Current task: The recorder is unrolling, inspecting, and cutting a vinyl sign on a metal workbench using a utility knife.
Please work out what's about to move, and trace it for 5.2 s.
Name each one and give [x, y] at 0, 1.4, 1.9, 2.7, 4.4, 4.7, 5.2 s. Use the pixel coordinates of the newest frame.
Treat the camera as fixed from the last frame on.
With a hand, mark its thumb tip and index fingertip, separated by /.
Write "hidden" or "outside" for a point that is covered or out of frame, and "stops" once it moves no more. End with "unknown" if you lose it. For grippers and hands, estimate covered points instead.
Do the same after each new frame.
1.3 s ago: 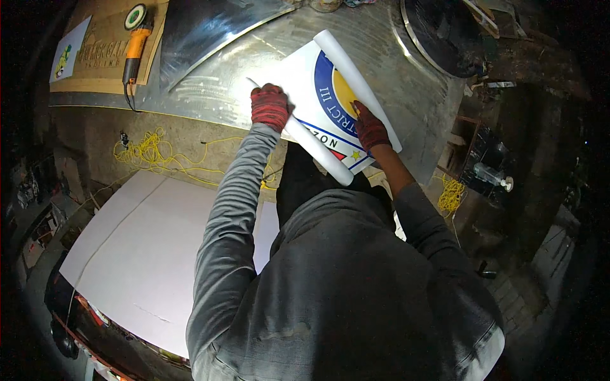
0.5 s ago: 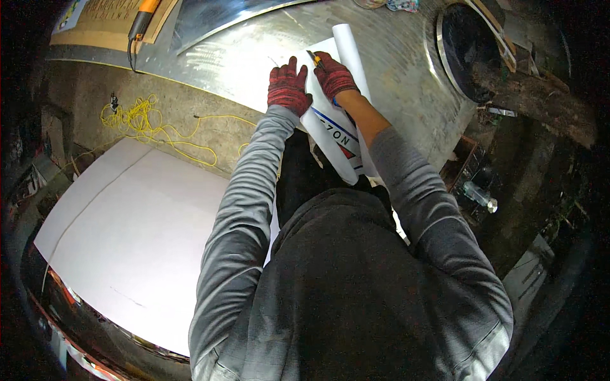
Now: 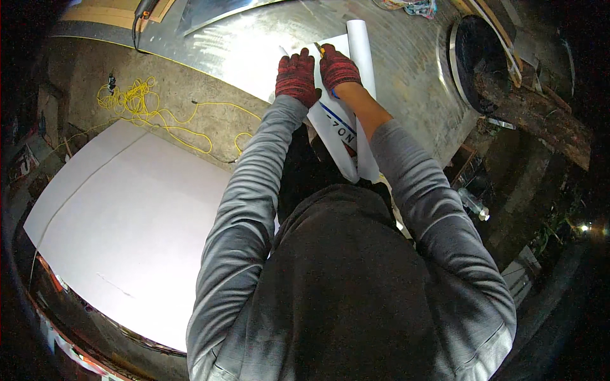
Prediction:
white vinyl sign with round blue logo: [365, 81] [365, 92] [372, 103] [376, 110] [385, 118] [389, 125] [390, 125]
yellow utility knife: [321, 50] [327, 64] [337, 92] [350, 119] hidden hidden hidden
left hand: [318, 89]/[312, 58] [316, 88]/[311, 62] [315, 88]/[311, 60] [311, 86]/[310, 55] [313, 88]/[322, 55] stops
right hand: [324, 60]/[326, 49] [324, 88]/[331, 66] [342, 107]/[341, 94] [354, 129]/[351, 113] [371, 144]/[366, 130] [374, 146]/[368, 133] [377, 148]/[372, 136]

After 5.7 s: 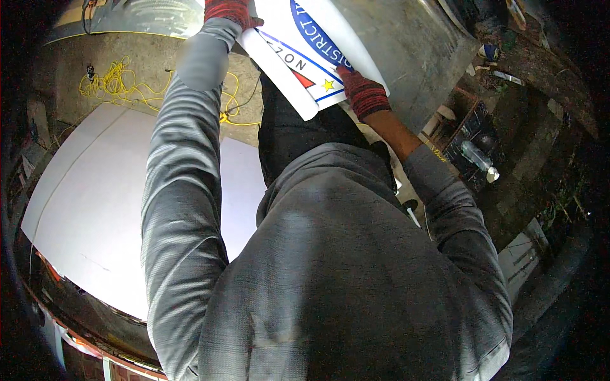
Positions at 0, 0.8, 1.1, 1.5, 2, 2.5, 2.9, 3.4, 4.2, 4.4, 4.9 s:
white vinyl sign with triangle print: [280, 63] [289, 61] [289, 62] [303, 58] [329, 40] [336, 22] outside outside [311, 3] stops
white vinyl sign with round blue logo: [341, 36] [354, 41] [354, 42] [369, 45] [355, 20] [355, 20] [350, 7] [354, 7] [356, 13] [358, 12] [353, 10]
yellow utility knife: hidden hidden hidden hidden [425, 74] [406, 2] [417, 11] stops
left hand: [259, 17]/outside [270, 21]/outside [269, 21]/outside [273, 17]/outside [304, 11]/outside [322, 9]/outside [317, 11]/outside [323, 10]/outside outside outside outside
right hand: [345, 85]/[341, 71] [365, 97]/[360, 78] [381, 107]/[371, 88] [388, 112]/[382, 97] [415, 75]/[413, 62] [403, 7]/outside outside outside outside outside outside

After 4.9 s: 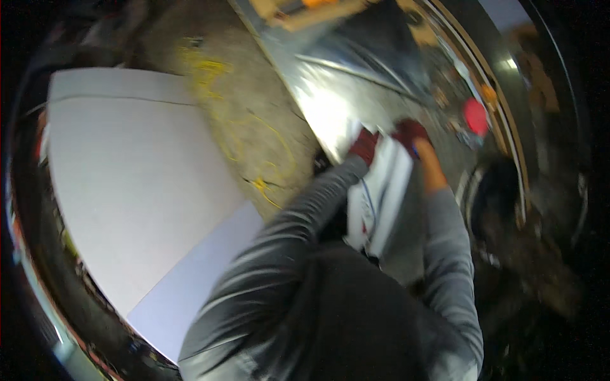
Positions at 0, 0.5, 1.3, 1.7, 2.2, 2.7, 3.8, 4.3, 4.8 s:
white vinyl sign with triangle print: [360, 195] [379, 203] [385, 209] [388, 209] [384, 223] [380, 215] [350, 116] hidden hidden
white vinyl sign with round blue logo: [392, 198] [393, 200] [402, 197] [432, 211] [435, 237] [414, 224] [205, 42] outside outside
left hand: [382, 146]/[382, 132] [376, 175]/[389, 141] [377, 175]/[389, 144] [381, 174]/[393, 144] [376, 211]/[385, 187] [382, 194]/[366, 168] [223, 164]/[224, 164] [178, 88]/[178, 87] [185, 71]/[191, 76]
right hand: [400, 140]/[406, 129] [386, 181]/[406, 170] [398, 179]/[410, 170] [433, 196]/[444, 189] [435, 223]/[445, 213] [398, 231]/[410, 221] [237, 69]/[247, 47] outside outside

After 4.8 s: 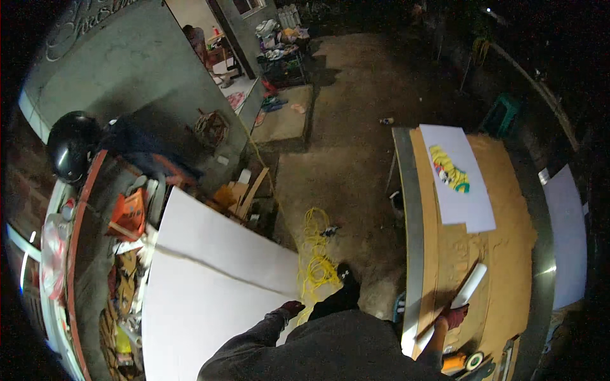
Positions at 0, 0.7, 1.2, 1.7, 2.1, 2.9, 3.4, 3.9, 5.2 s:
left hand: [304, 305]/[304, 305] [290, 265]/[290, 261] [323, 249]/[320, 246] [323, 267]/[321, 265] [324, 254]/[321, 248] [326, 258]/[323, 256] stops
right hand: [452, 303]/[468, 304] [385, 213]/[388, 205] [365, 173]/[362, 166] [380, 176]/[375, 179] [374, 194]/[371, 191] [375, 193]/[371, 196] [375, 189]/[372, 195] [373, 195]/[372, 196] [382, 183]/[374, 188]

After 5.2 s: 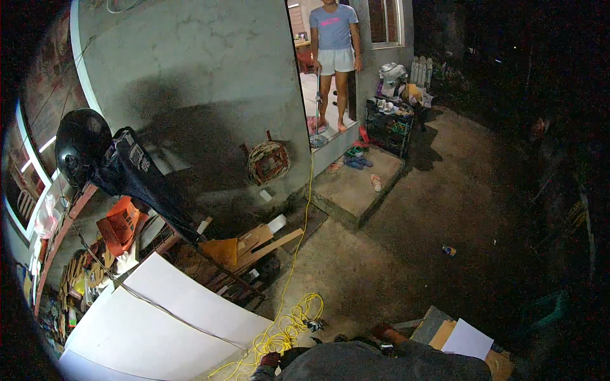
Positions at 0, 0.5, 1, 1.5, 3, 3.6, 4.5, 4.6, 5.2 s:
left hand: [283, 360]/[282, 355] [281, 359]/[283, 357] [285, 363]/[286, 357] [285, 371]/[284, 370] outside outside outside outside outside
right hand: [384, 333]/[373, 332] [389, 330]/[379, 331] [387, 325]/[377, 327] [378, 323]/[368, 328] [288, 339]/[290, 336] [248, 344]/[249, 341] outside outside outside

